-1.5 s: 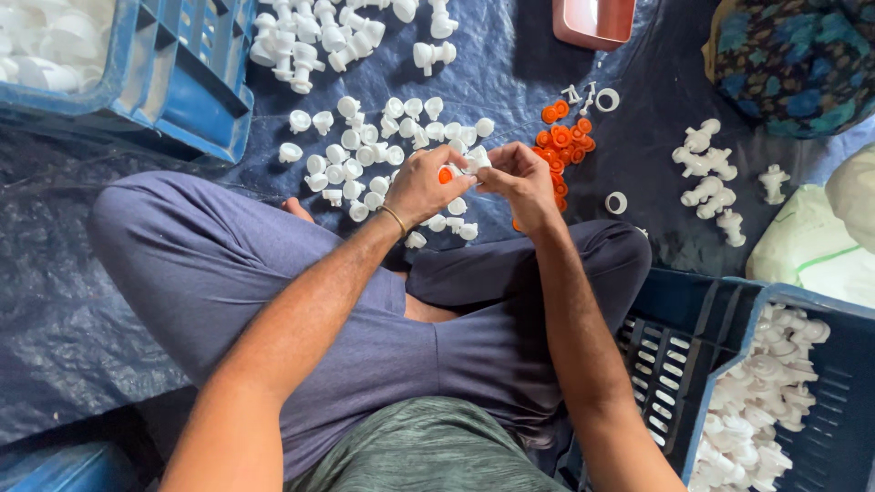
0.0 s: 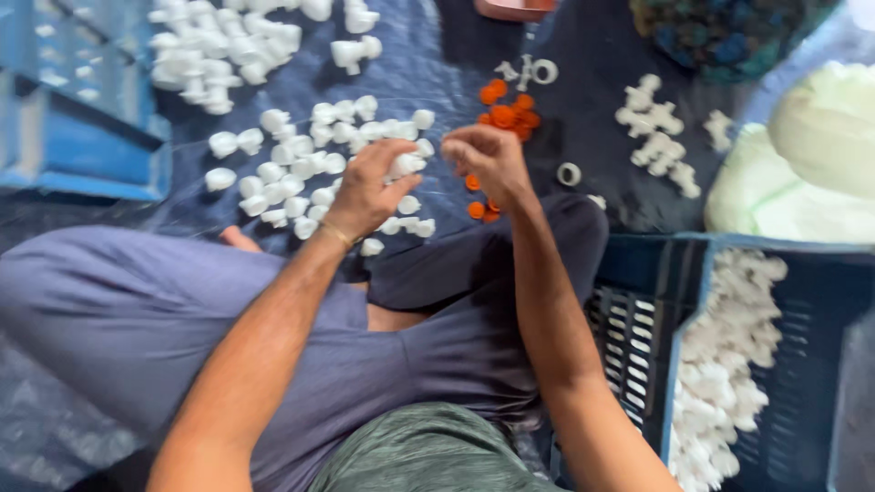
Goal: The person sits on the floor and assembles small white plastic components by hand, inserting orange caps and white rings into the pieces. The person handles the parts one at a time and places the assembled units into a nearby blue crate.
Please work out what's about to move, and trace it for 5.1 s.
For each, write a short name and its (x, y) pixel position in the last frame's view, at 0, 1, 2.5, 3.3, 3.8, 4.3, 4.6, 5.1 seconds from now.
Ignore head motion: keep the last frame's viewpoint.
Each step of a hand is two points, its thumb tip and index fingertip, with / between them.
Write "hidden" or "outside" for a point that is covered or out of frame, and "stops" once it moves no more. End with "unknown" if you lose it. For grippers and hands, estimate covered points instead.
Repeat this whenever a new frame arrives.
white plastic tap body: (405, 164) (406, 166) (408, 166) (418, 193) (497, 132) hidden hidden hidden
white plastic tap body: (355, 53) (355, 53) (355, 53) (355, 53) (355, 53) (355, 53) (343, 61) (381, 149)
white plastic ring: (569, 174) (418, 163) hidden hidden hidden hidden hidden hidden
left hand: (416, 178)/(414, 148) (414, 180)/(406, 139) (404, 179)/(403, 126) (412, 201)/(421, 151) (408, 179)/(382, 122) (343, 126)/(312, 99) (347, 121)/(297, 84) (398, 151)/(393, 135)
right hand: (454, 147)/(451, 139) (420, 181)/(423, 147) (429, 178)/(427, 186) (419, 170)/(415, 175) (524, 137)/(501, 145) (346, 69)/(365, 45) (320, 50)/(323, 39) (471, 158)/(484, 151)

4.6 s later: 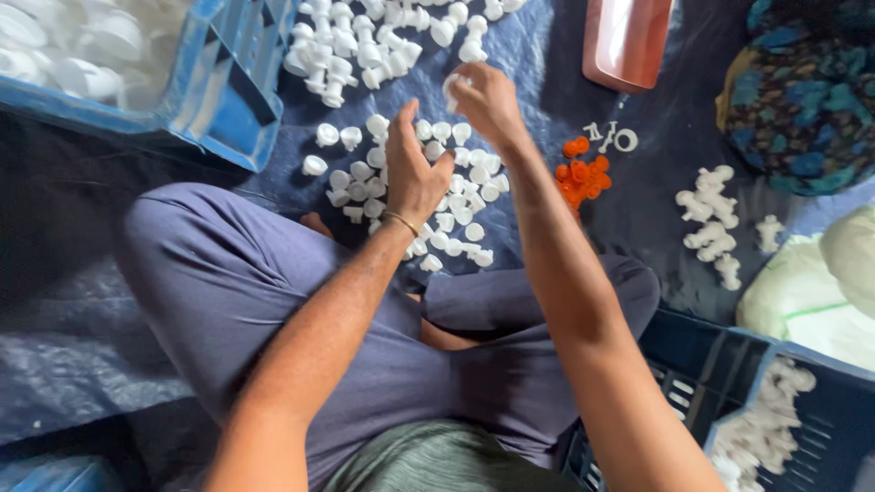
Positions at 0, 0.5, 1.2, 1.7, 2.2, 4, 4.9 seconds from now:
white plastic tap body: (457, 90) (468, 178) (474, 193) (467, 196) (464, 177) (480, 182) (469, 183)
orange cap: hidden hidden (497, 192) (483, 196) (468, 173) hidden hidden
left hand: (449, 145)/(418, 103) (487, 184)/(484, 168) (493, 211)/(492, 182) (491, 210)/(492, 184) (482, 191)/(482, 165) (496, 186)/(499, 154) (485, 192)/(479, 168)
right hand: (445, 78)/(446, 68) (540, 204)/(553, 200) (510, 198)/(508, 185) (488, 206)/(487, 189) (522, 188)/(520, 176) (509, 188)/(509, 183) (612, 140)/(623, 135)

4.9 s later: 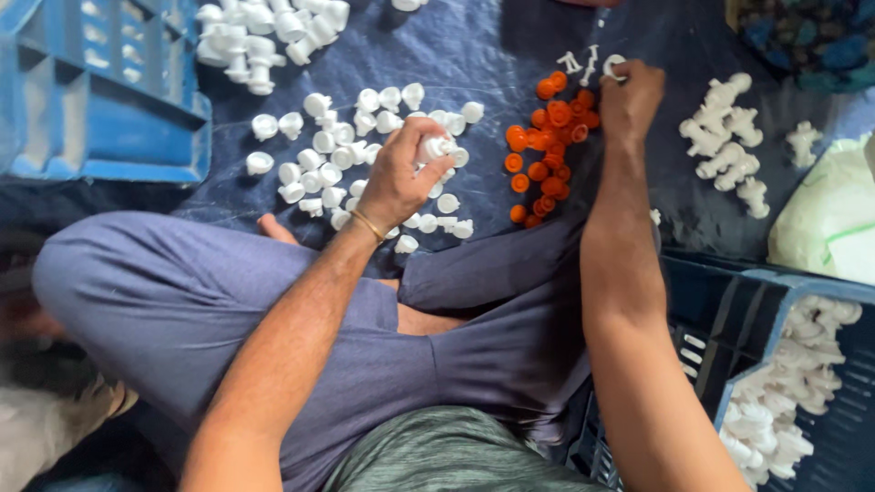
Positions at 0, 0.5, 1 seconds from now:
white plastic tap body: (433, 152) (452, 164) (454, 168)
white plastic ring: (615, 67) (465, 160) hidden
left hand: (451, 160)/(438, 133) (453, 177)/(463, 146) (455, 178)/(454, 136)
right hand: (602, 66)/(613, 58) (463, 181)/(473, 143) (465, 184)/(456, 149)

